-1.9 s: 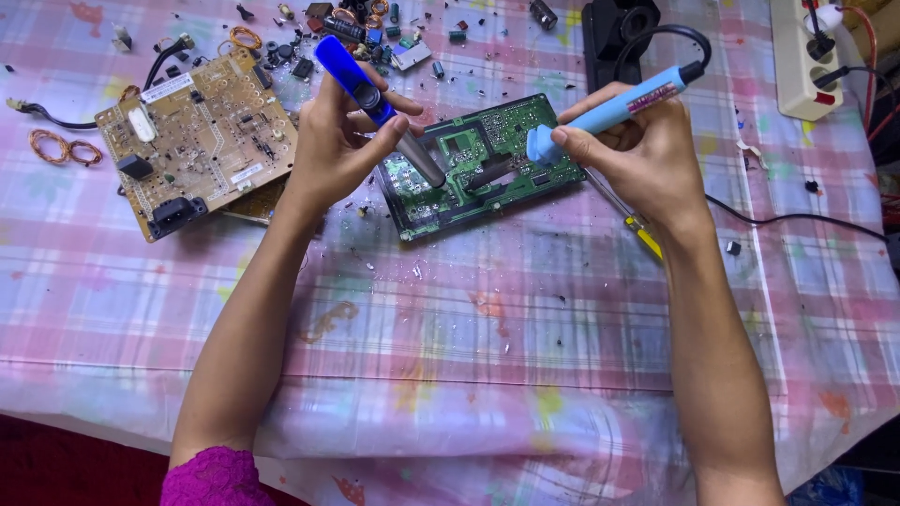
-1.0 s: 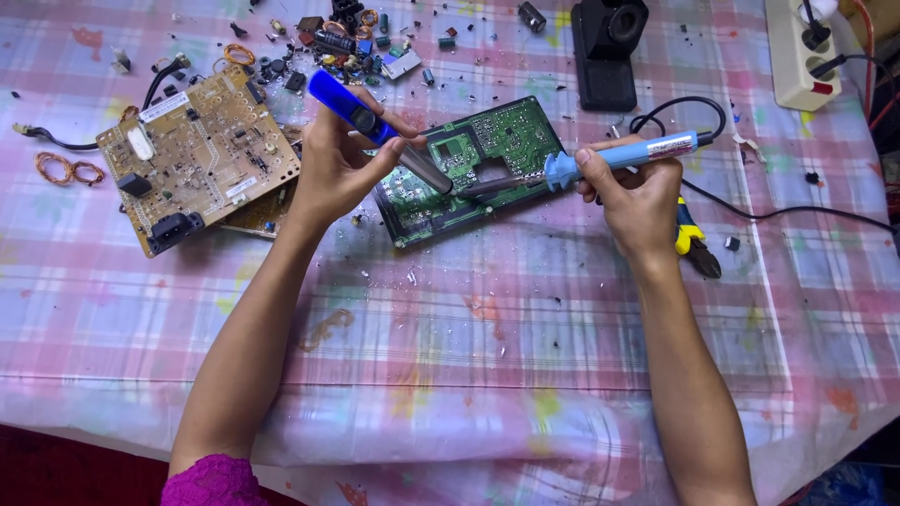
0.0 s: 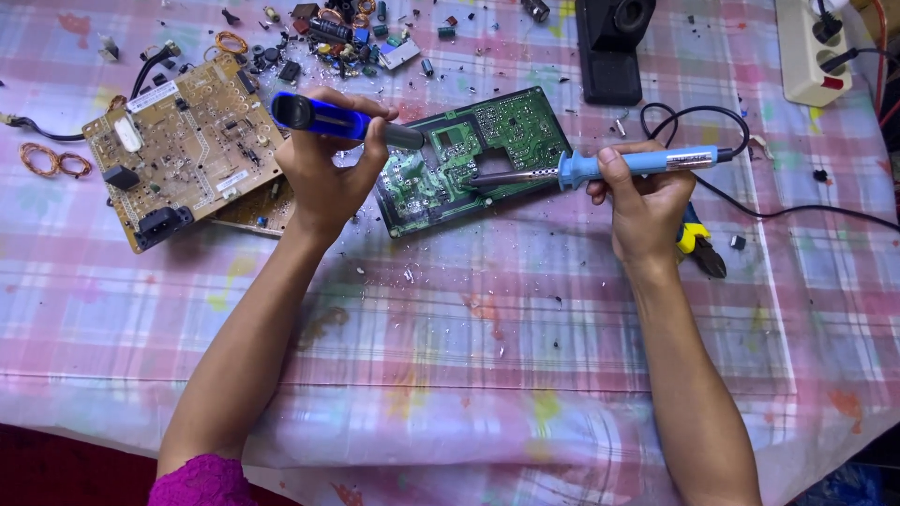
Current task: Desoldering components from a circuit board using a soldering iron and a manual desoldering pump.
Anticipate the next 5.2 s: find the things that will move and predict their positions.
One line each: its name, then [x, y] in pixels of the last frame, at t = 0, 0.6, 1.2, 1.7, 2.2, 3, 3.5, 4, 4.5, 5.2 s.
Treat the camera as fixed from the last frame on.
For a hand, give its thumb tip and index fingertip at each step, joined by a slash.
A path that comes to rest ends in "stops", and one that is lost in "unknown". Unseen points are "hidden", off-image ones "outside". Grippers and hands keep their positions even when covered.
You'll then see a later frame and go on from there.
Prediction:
light blue soldering iron: [598, 167] [592, 170] [593, 168] [593, 166] [591, 169] [588, 162] [589, 165] [589, 165] [585, 151] [538, 97]
blue and silver desoldering pump: [356, 125] [373, 134] [375, 135] [375, 134] [374, 133] [370, 126] [371, 127] [370, 126] [370, 126] [358, 115]
left hand: [386, 121]/[356, 105] [402, 130]/[379, 117] [409, 133]/[380, 114] [408, 133]/[378, 112] [409, 133]/[377, 113] [396, 126]/[372, 106] [397, 125]/[371, 103] [400, 127]/[373, 102] [394, 123]/[368, 101] [383, 111]/[356, 88]
right hand: [603, 150]/[607, 157] [597, 151]/[600, 157] [599, 149]/[602, 155] [601, 148]/[604, 154] [598, 150]/[601, 158] [592, 140]/[593, 148] [596, 144]/[597, 152] [596, 143]/[596, 153] [581, 129]/[585, 139] [506, 106]/[519, 101]

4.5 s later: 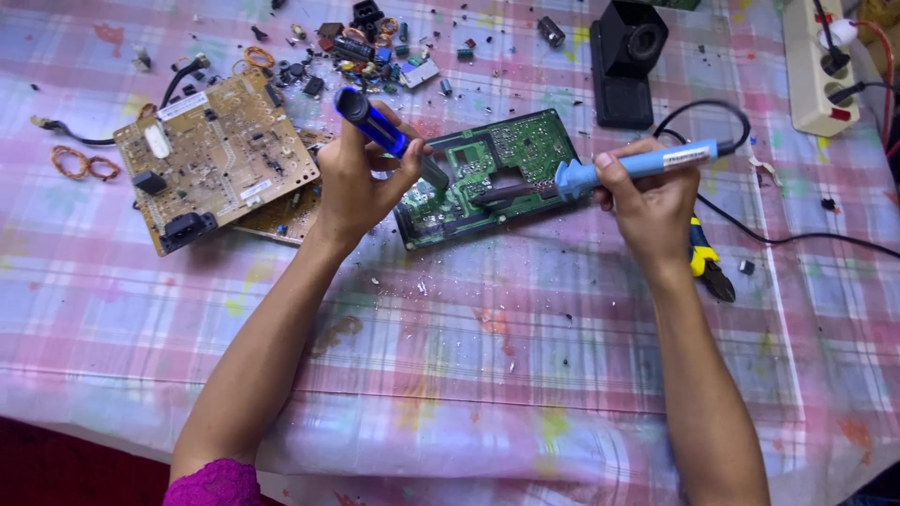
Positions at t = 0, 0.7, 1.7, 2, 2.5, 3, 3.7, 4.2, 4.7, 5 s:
light blue soldering iron: [600, 173] [560, 121] [539, 126] [541, 112] [548, 119] [581, 140] [625, 188] [629, 189] [622, 196] [613, 198]
blue and silver desoldering pump: [395, 142] [383, 131] [286, 104] [284, 120] [303, 125] [320, 117] [379, 131] [404, 145] stops
left hand: [418, 140]/[394, 119] [407, 128]/[384, 106] [270, 72]/[298, 87] [189, 94]/[282, 137] [301, 104]/[269, 105] [327, 92]/[310, 82] [409, 134]/[377, 105] [432, 152]/[406, 127] stops
right hand: [598, 153]/[601, 162] [528, 128]/[541, 124] [511, 143]/[525, 139] [509, 129]/[523, 123] [519, 135]/[525, 127] [558, 135]/[565, 135] [632, 173]/[632, 178] [638, 172]/[641, 180] [630, 178]/[632, 187] [620, 181]/[624, 188]

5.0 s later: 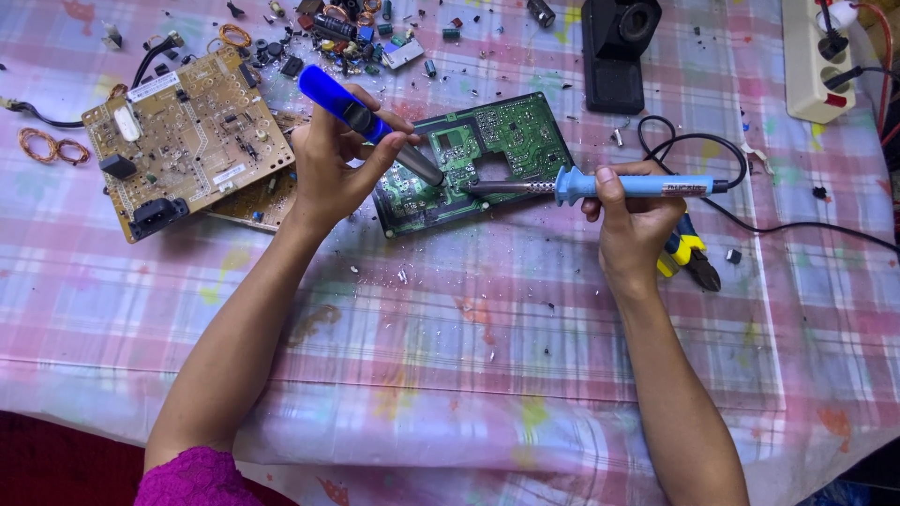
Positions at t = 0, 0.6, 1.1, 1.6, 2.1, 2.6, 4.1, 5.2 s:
light blue soldering iron: [595, 186] [588, 213] [519, 291] [570, 246] [528, 282] [581, 236] [578, 236] [591, 221]
blue and silver desoldering pump: [375, 128] [376, 128] [378, 128] [384, 135] [392, 141] [387, 138] [385, 133] [383, 130]
left hand: [407, 135]/[378, 109] [405, 132]/[374, 106] [408, 132]/[379, 107] [416, 141]/[389, 118] [425, 156]/[395, 121] [418, 148]/[391, 117] stops
right hand: [602, 168]/[607, 176] [595, 202]/[602, 206] [504, 298]/[514, 287] [579, 236]/[579, 240] [518, 283]/[528, 281] [590, 227]/[589, 234] [582, 230]/[587, 235] [603, 212]/[604, 216]

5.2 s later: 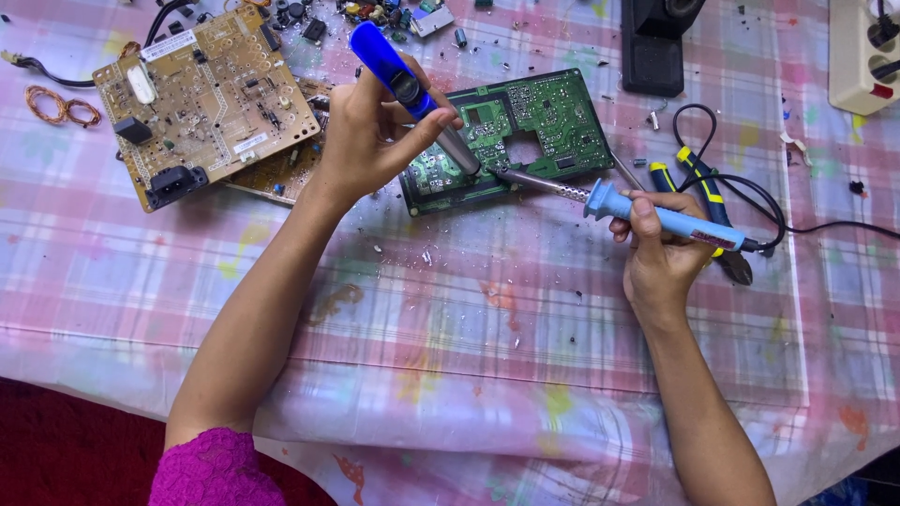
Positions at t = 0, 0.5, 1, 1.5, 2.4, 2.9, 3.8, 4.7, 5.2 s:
light blue soldering iron: [627, 208] [619, 216] [625, 210] [627, 206] [632, 133] [573, 83] [633, 129] [673, 177] [643, 184]
right hand: [641, 199]/[640, 203] [627, 210]/[628, 213] [635, 202]/[633, 204] [637, 196]/[637, 200] [604, 120]/[620, 130] [542, 90]/[564, 85] [608, 119]/[618, 114] [684, 161]/[687, 170] [652, 167]/[656, 178]

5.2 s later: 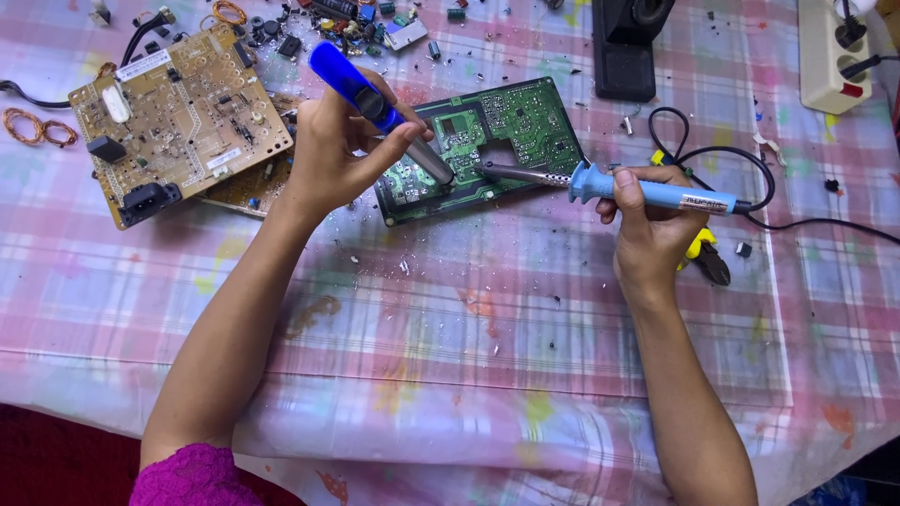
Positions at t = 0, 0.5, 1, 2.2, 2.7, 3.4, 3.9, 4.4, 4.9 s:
light blue soldering iron: [613, 188] [588, 217] [528, 277] [557, 257] [591, 229] [565, 252] [594, 228] [564, 253] [589, 234]
blue and silver desoldering pump: [387, 118] [387, 118] [387, 115] [393, 116] [393, 115] [391, 113] [391, 113] [391, 113] [338, 86]
left hand: [421, 128]/[390, 102] [419, 129]/[394, 100] [419, 129]/[392, 98] [426, 129]/[401, 95] [426, 127]/[401, 98] [427, 125]/[398, 95] [422, 124]/[397, 95] [424, 125]/[396, 97] [386, 98]/[350, 65]
right hand: [621, 171]/[626, 182] [589, 206]/[595, 213] [509, 284]/[519, 273] [550, 253]/[556, 252] [599, 219]/[602, 220] [560, 253]/[568, 251] [601, 219]/[602, 219] [559, 257]/[568, 249] [586, 237]/[595, 232]

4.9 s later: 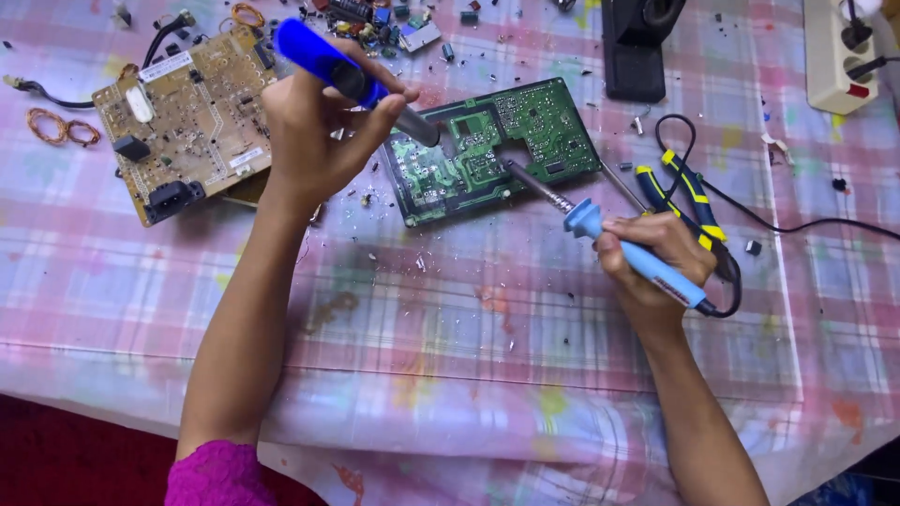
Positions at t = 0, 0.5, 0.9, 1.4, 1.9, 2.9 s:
light blue soldering iron: [603, 232] [605, 232] [607, 228] [606, 227] [616, 203] [559, 86]
blue and silver desoldering pump: [364, 87] [402, 111] stops
left hand: [410, 99]/[376, 67] [435, 117]/[410, 92] [442, 126]/[417, 99] [442, 127]/[420, 100] [439, 126]/[417, 96] [436, 119]/[414, 95]
right hand: [601, 235]/[609, 230] [609, 225]/[613, 225] [611, 221]/[615, 224] [613, 219]/[614, 220] [612, 191]/[615, 192] [527, 84]/[570, 83]

